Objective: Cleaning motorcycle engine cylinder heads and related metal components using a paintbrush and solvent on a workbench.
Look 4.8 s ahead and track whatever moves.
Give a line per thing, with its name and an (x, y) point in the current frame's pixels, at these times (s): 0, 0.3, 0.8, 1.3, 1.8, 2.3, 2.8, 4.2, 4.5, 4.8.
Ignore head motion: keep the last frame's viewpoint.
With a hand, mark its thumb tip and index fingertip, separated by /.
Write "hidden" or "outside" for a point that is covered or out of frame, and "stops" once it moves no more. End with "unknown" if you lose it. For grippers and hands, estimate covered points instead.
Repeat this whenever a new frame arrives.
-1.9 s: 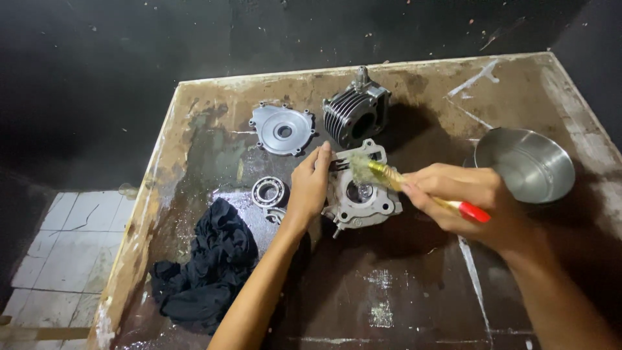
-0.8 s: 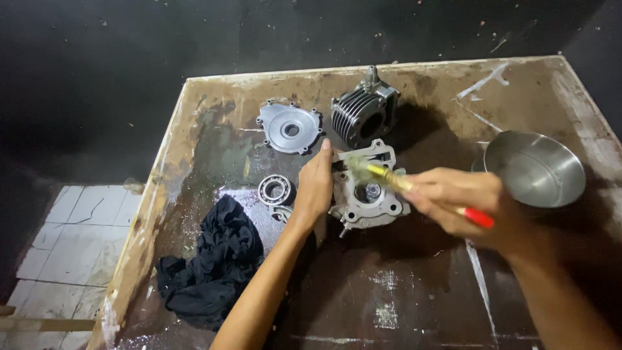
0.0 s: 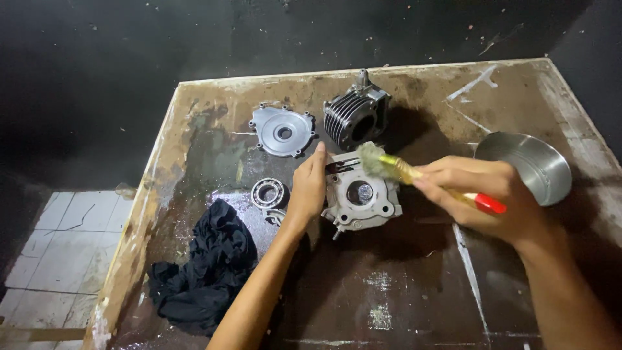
yellow paintbrush with red tip: (426, 181) (418, 187) (431, 178) (430, 182) (427, 193) (420, 215) (426, 201) (431, 199) stops
left hand: (320, 146)/(330, 165) (320, 147)/(330, 167) (321, 150)/(332, 172) (320, 152)/(332, 170) (322, 151)/(328, 172) (320, 150)/(330, 172) (320, 151)/(333, 171) (362, 232)/(339, 172) (356, 249)/(351, 181) (351, 244)/(347, 178)
right hand: (430, 187)/(424, 186) (418, 197)/(414, 191) (435, 185)/(428, 178) (431, 203)/(424, 197) (422, 216)/(415, 207) (422, 234)/(410, 228) (425, 203)/(424, 202) (433, 193)/(427, 192) (427, 199)/(427, 195) (428, 191)/(429, 190)

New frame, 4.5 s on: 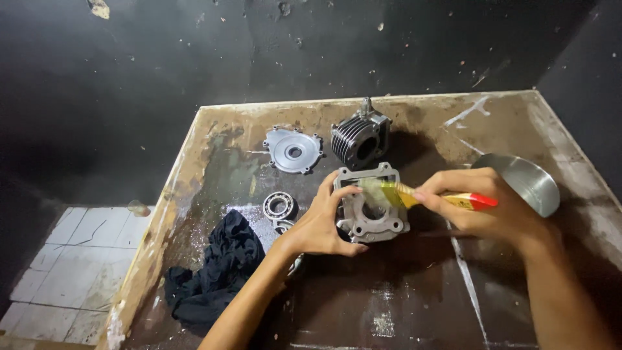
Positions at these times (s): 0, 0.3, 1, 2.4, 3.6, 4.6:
yellow paintbrush with red tip: (424, 196) (427, 195) (415, 182) (441, 157) (404, 194) (436, 175)
light grey cylinder head: (371, 203) (369, 203) (367, 192) stops
left hand: (361, 250)/(357, 185) (356, 245)/(353, 183) (357, 231)/(341, 171) (358, 230)/(332, 161) stops
right hand: (425, 197)/(425, 194) (426, 190)/(427, 190) (418, 188)/(410, 182) (446, 144)/(453, 164) (409, 191)/(402, 188) (439, 174)/(433, 172)

